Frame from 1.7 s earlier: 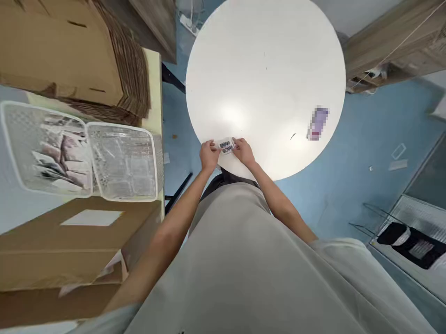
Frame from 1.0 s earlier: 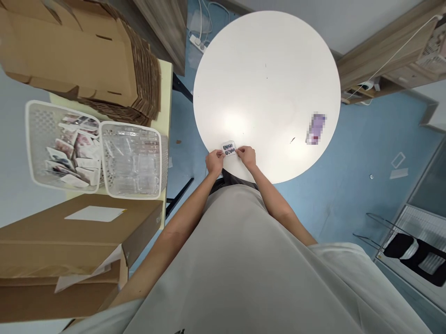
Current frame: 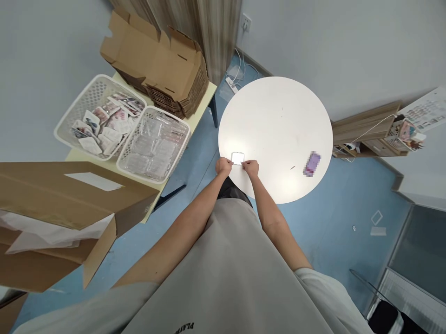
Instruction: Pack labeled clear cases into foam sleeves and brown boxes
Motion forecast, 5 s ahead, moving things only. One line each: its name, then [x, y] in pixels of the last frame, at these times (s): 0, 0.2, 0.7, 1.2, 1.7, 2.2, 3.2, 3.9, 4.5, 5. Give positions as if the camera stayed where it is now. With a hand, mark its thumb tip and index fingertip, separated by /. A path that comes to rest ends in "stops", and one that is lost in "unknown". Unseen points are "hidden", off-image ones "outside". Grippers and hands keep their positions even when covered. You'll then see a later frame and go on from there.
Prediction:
white foam sleeve: hidden hidden hidden hidden [34, 214] [42, 216] [60, 86] [291, 144] [272, 148] [275, 151]
left hand: [232, 163]/[231, 163] [233, 163]/[231, 163] [207, 159]/[211, 159] [69, 232]/[79, 222] [78, 243]/[35, 252] [90, 240]/[53, 246] [131, 201]/[57, 172] [272, 173]/[277, 173] [265, 169]/[265, 168] [263, 164]/[258, 166]
right hand: [243, 163]/[242, 167] [244, 163]/[243, 165] [241, 154]/[238, 153] [97, 189]/[95, 188] [64, 227]/[57, 223] [96, 214]/[92, 209] [153, 140]/[162, 123] [290, 144]/[287, 142] [273, 156]/[274, 155] [278, 158]/[271, 165]

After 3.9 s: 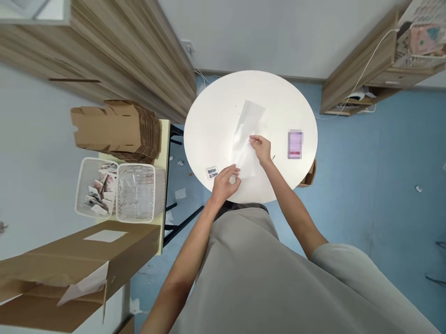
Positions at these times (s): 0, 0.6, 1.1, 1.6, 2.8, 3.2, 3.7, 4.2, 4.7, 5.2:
white foam sleeve: [247, 139] [243, 147] [246, 149] [243, 153] stops
left hand: [236, 178]/[239, 177] [243, 172]/[243, 171] [237, 168]/[234, 171] [236, 170]/[233, 172] [231, 160]/[228, 167] [230, 164]/[229, 171] [234, 168]/[231, 172] [228, 145]/[227, 149] [228, 139]/[226, 142] [228, 138]/[225, 140]
right hand: [249, 138]/[249, 137] [249, 154]/[251, 152] [254, 155]/[251, 163] [240, 148]/[245, 157] [256, 149]/[260, 159] [257, 161]/[260, 170] [256, 164]/[263, 172] [257, 140]/[259, 149] [253, 135]/[257, 142] [255, 133]/[257, 140]

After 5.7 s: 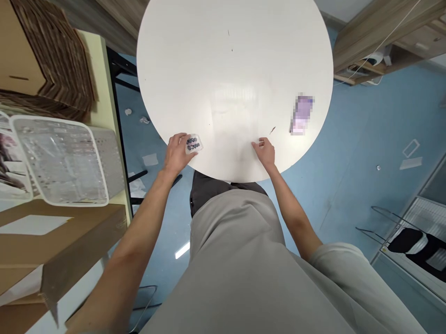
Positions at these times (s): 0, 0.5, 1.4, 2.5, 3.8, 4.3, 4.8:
small clear labeled case: [193, 144] [224, 150] [229, 150] [226, 151] [227, 151] [230, 154] [227, 152]
white foam sleeve: [234, 122] [234, 125] [234, 124] [227, 122] [224, 120] [229, 125] [224, 124]
left hand: [199, 152]/[194, 138] [223, 156]/[225, 139] [228, 157]/[231, 141] [216, 150]/[216, 150] [218, 149]/[218, 148] [223, 147]/[222, 150] [218, 150]/[220, 152]
right hand: [253, 142]/[257, 141] [254, 149]/[256, 150] [253, 153]/[253, 156] [237, 148]/[238, 148] [229, 146]/[234, 149] [231, 147]/[236, 150] [229, 165]/[225, 147]

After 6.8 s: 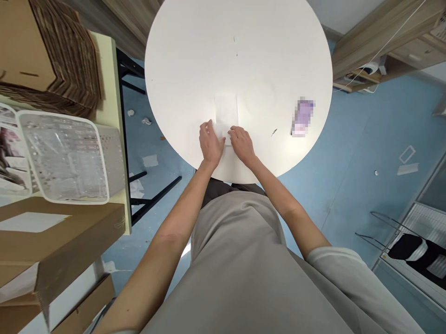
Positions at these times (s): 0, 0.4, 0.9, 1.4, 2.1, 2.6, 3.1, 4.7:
white foam sleeve: [226, 119] [227, 121] [224, 130] [225, 127] [225, 144] [224, 143] [221, 135] [174, 98]
left hand: [227, 137]/[226, 129] [228, 148]/[233, 131] [225, 146]/[225, 140] [222, 131]/[218, 131] [224, 158]/[229, 144] [218, 145]/[215, 145] [218, 139]/[214, 133] unknown
right hand: [229, 137]/[227, 131] [232, 146]/[228, 134] [232, 145]/[232, 139] [225, 123]/[228, 119] [227, 156]/[225, 144] [230, 137]/[228, 133] [229, 134]/[229, 132] [185, 103]/[194, 99]

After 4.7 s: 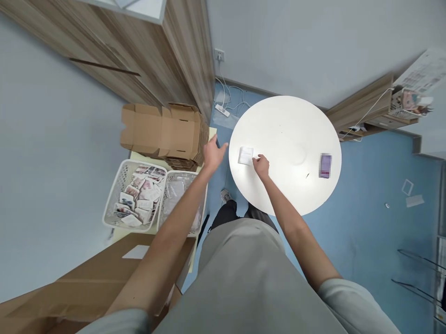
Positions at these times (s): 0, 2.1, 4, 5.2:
brown cardboard mailer box: [162, 132] [274, 110] [275, 162] [275, 164]
right hand: [254, 158]/[256, 155] [274, 159]/[272, 153] [275, 183]/[285, 164] [274, 185]/[283, 163]

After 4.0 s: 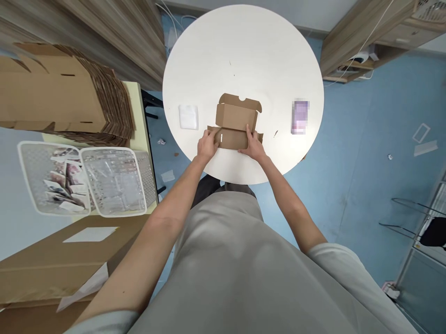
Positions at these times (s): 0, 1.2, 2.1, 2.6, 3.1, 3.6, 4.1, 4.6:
brown cardboard mailer box: [236, 123] [235, 125] [234, 128] [234, 129] [234, 130] [237, 136] [238, 140] [239, 142]
left hand: [217, 143]/[221, 132] [218, 141]/[219, 138] [222, 141]/[220, 137] [227, 138]/[222, 137] [228, 138]/[222, 137] [227, 142]/[223, 140] [216, 141]/[216, 138] [197, 122]/[181, 114]
right hand: [236, 150]/[246, 124] [236, 152]/[244, 124] [260, 146]/[260, 146] [246, 148]/[246, 147] [248, 141]/[251, 146] [250, 146]/[248, 150] [248, 146]/[252, 151] [263, 171]/[263, 175]

